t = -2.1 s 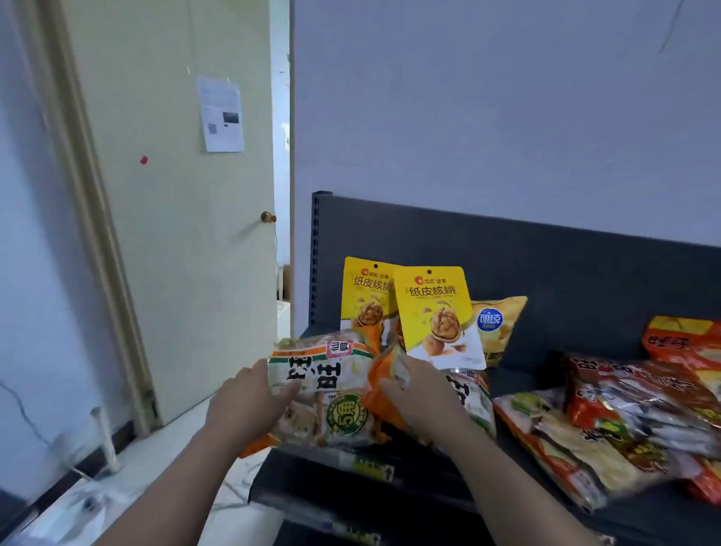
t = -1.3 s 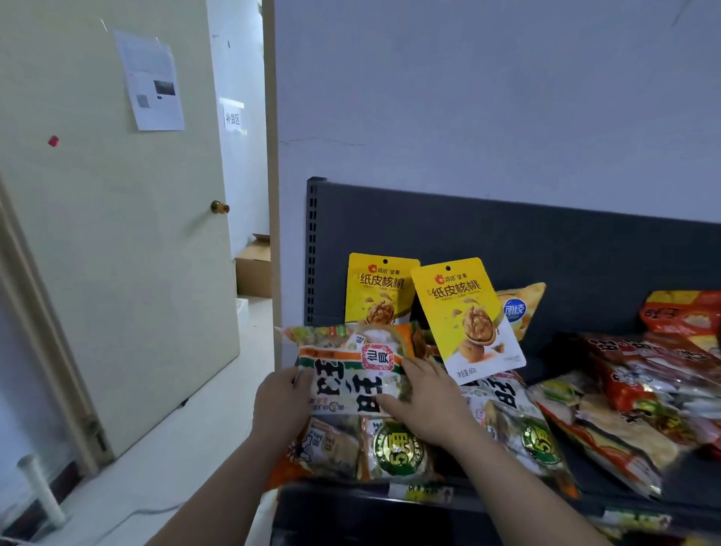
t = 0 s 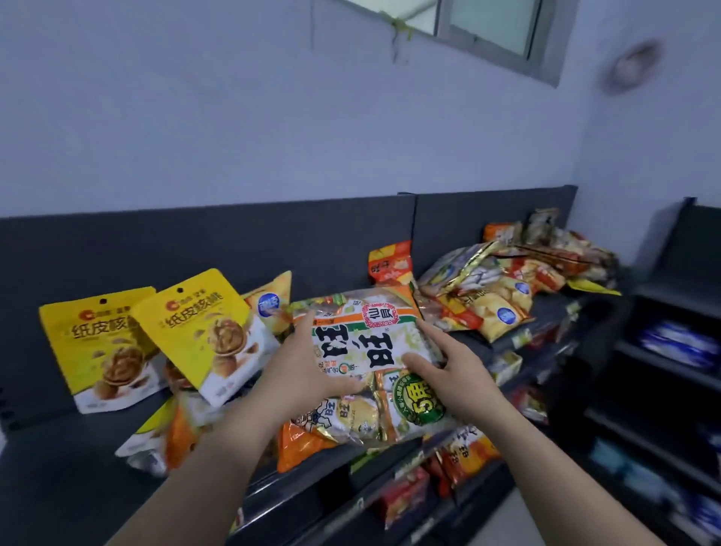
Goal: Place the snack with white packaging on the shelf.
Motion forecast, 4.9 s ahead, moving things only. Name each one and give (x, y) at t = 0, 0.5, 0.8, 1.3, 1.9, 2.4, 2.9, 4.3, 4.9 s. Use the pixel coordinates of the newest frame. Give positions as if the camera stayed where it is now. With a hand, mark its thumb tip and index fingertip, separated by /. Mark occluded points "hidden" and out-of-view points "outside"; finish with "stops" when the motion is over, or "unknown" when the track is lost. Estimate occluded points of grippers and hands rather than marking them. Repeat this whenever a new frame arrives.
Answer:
white and orange rice cracker bag: (360, 369) (560, 317) (613, 305) (622, 275) (646, 261) (659, 240) (651, 235) (624, 253) (640, 242)
red mini biscuit pouch: hidden hidden hidden hidden (591, 232) (591, 232) (591, 232) (602, 200) (604, 210)
left hand: (369, 380)/(325, 304) (557, 324)/(513, 279) (612, 311)/(566, 275) (625, 276)/(594, 252) (648, 260)/(624, 242) (657, 242)/(629, 224) (639, 224)/(622, 216) (602, 183)/(600, 187) (599, 192)/(596, 196)
right hand: (403, 351)/(415, 313) (583, 311)/(592, 287) (632, 307)/(642, 283) (643, 273)/(656, 260) (666, 258)/(675, 250) (668, 241)/(671, 232) (663, 235)/(668, 231) (634, 252)/(634, 244) (612, 233)/(608, 233)

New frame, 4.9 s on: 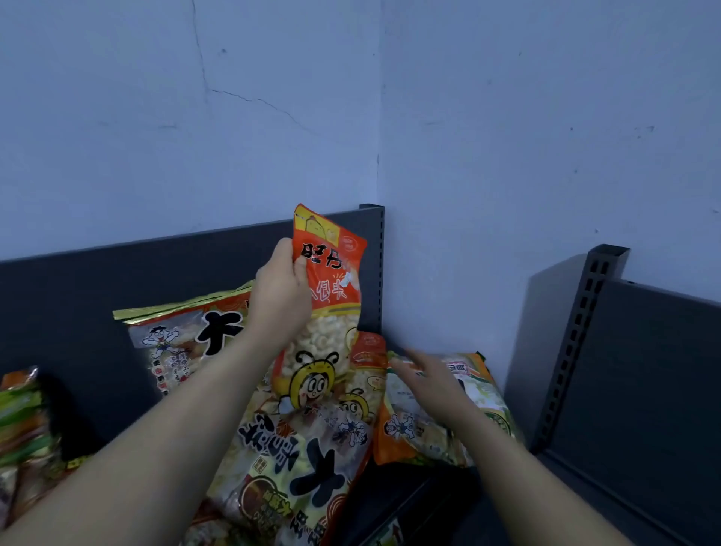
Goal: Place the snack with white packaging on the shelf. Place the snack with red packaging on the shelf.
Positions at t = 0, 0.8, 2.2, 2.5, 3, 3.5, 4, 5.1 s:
white and orange rice cracker bag: (439, 413) (380, 448) (380, 448) (380, 448) (380, 448) (424, 415) (433, 406) (430, 403)
red mini biscuit pouch: (319, 310) (88, 343) outside outside outside stops
red mini biscuit pouch: (360, 377) (360, 377) (360, 377) (360, 377) (360, 377) (360, 377) (349, 382) (348, 279)
left hand: (301, 248)/(305, 259) (59, 373)/outside outside outside (46, 408)/(29, 394) (333, 346)/(312, 338) (339, 341)/(322, 338) (322, 245)/(323, 252)
right hand: (388, 359)/(400, 344) (97, 359)/(122, 346) outside outside (159, 393)/(182, 366) (378, 355)/(388, 359) (376, 357)/(396, 342) (423, 400)/(444, 358)

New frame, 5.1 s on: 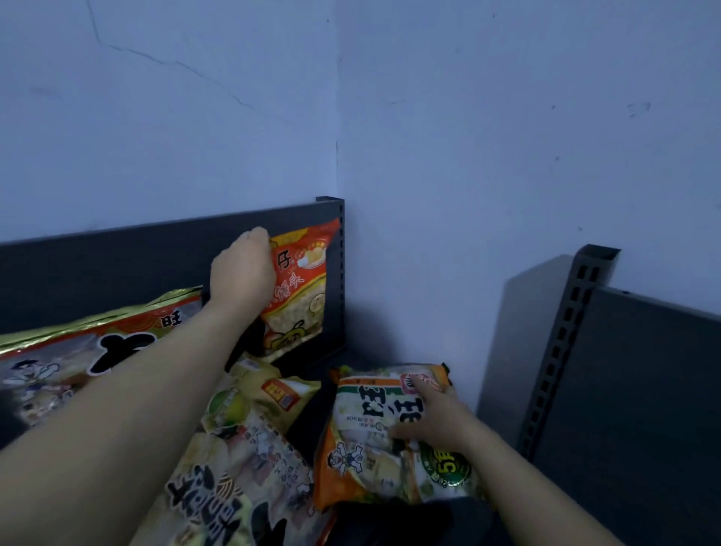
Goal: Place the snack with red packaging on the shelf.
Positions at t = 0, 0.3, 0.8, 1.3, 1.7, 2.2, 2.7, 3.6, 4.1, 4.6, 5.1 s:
white and orange rice cracker bag: (392, 433) (362, 430) (339, 431) (339, 431) hidden hidden hidden hidden hidden hidden hidden
red mini biscuit pouch: (295, 287) (288, 280) (165, 340) outside hidden hidden hidden hidden hidden hidden hidden
left hand: (261, 247)/(262, 255) (237, 205)/(230, 223) (62, 229)/(50, 207) unknown
right hand: (385, 429)/(411, 374) (350, 386)/(373, 341) (185, 352)/(193, 334) outside unknown

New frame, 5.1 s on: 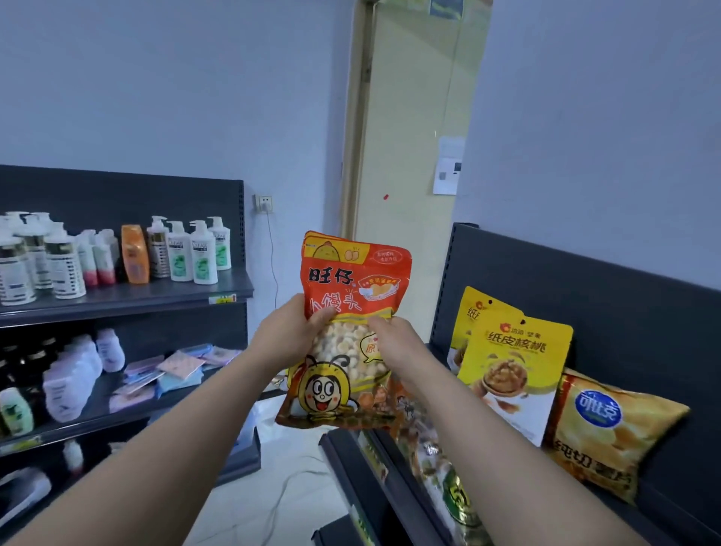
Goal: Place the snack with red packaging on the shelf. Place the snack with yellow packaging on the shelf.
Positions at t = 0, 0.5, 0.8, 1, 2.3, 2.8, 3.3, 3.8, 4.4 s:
white and orange rice cracker bag: (439, 473) (439, 473) (439, 473) (439, 473) (459, 469) (468, 479) (457, 469) (418, 514) outside
red mini biscuit pouch: (347, 326) (384, 310) (407, 341) (410, 349) (389, 331) stops
red mini biscuit pouch: (349, 334) (382, 313) (408, 344) (413, 352) (424, 359) stops
left hand: (333, 302)/(321, 305) (380, 289)/(373, 296) (406, 320)/(407, 328) (411, 333)/(416, 329) (426, 398)/(434, 374) (417, 460)/(437, 402) (398, 455)/(424, 414) (352, 461)/(382, 435) outside
right hand: (371, 318)/(362, 333) (401, 309)/(399, 315) (420, 339)/(425, 345) (430, 344)/(459, 330) (463, 426)/(511, 425) (440, 493)/(515, 476) (440, 486)/(479, 496) (389, 492)/(440, 510) outside

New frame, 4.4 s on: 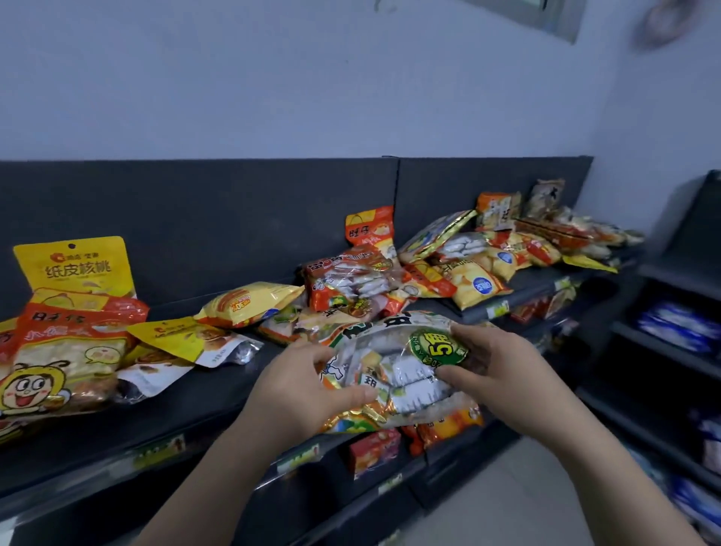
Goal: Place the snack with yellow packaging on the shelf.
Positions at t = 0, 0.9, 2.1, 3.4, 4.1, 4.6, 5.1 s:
white and orange rice cracker bag: (389, 371) (655, 283) (640, 206) (624, 210) (625, 217) stops
white snow cracker bag: (580, 229) (580, 229) (580, 229) (580, 229) (585, 233) (580, 208) (617, 181)
left hand: (380, 388)/(337, 338) (645, 294)/(601, 263) (637, 212)/(618, 196) (610, 214)/(593, 207) (581, 220)/(564, 206) (591, 172)/(587, 170) (626, 172)/(612, 159)
right hand: (435, 368)/(446, 345) (689, 298)/(703, 291) (663, 216)/(666, 213) (625, 222)/(628, 211) (602, 243)/(601, 242) (601, 222)/(594, 225) (645, 192)/(647, 187)

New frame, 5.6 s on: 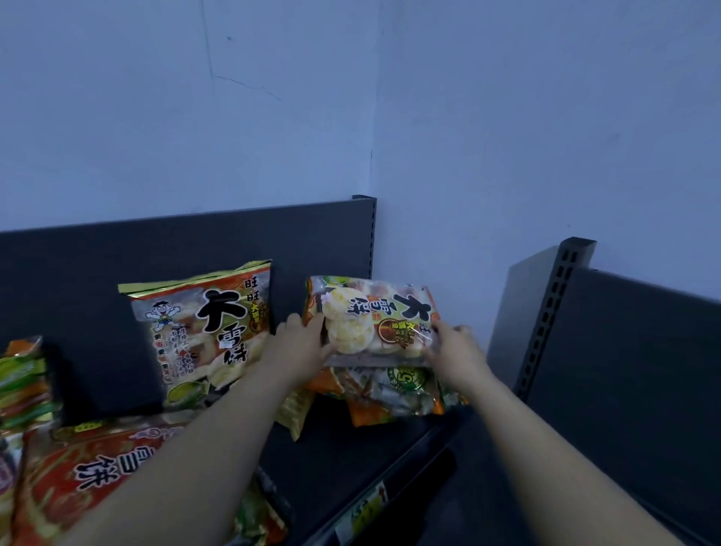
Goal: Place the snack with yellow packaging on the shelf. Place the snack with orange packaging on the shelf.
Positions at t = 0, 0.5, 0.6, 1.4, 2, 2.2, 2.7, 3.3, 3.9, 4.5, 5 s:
white snow cracker bag: (372, 321) (387, 327) (378, 327) stops
yellow walnut pouch: outside outside outside outside outside outside outside outside (72, 491) (97, 531) (65, 475)
red rice cracker bag: (118, 478) (118, 478) (118, 478) (118, 478) (118, 478) (163, 496) (179, 503) (180, 512) (203, 502) (200, 522) (216, 520)
left hand: (336, 340)/(320, 315) (290, 353)/(263, 352) (250, 372)/(222, 362) outside outside outside outside outside outside (141, 431)/(125, 414) (251, 392)/(243, 389)
right hand: (427, 346)/(431, 325) (336, 344)/(338, 332) (295, 359)/(300, 347) outside outside/(105, 510) outside/(128, 496) outside/(226, 478) (223, 529)/(214, 519) (204, 487)/(219, 464) (213, 499)/(247, 479) (287, 425)/(305, 421)

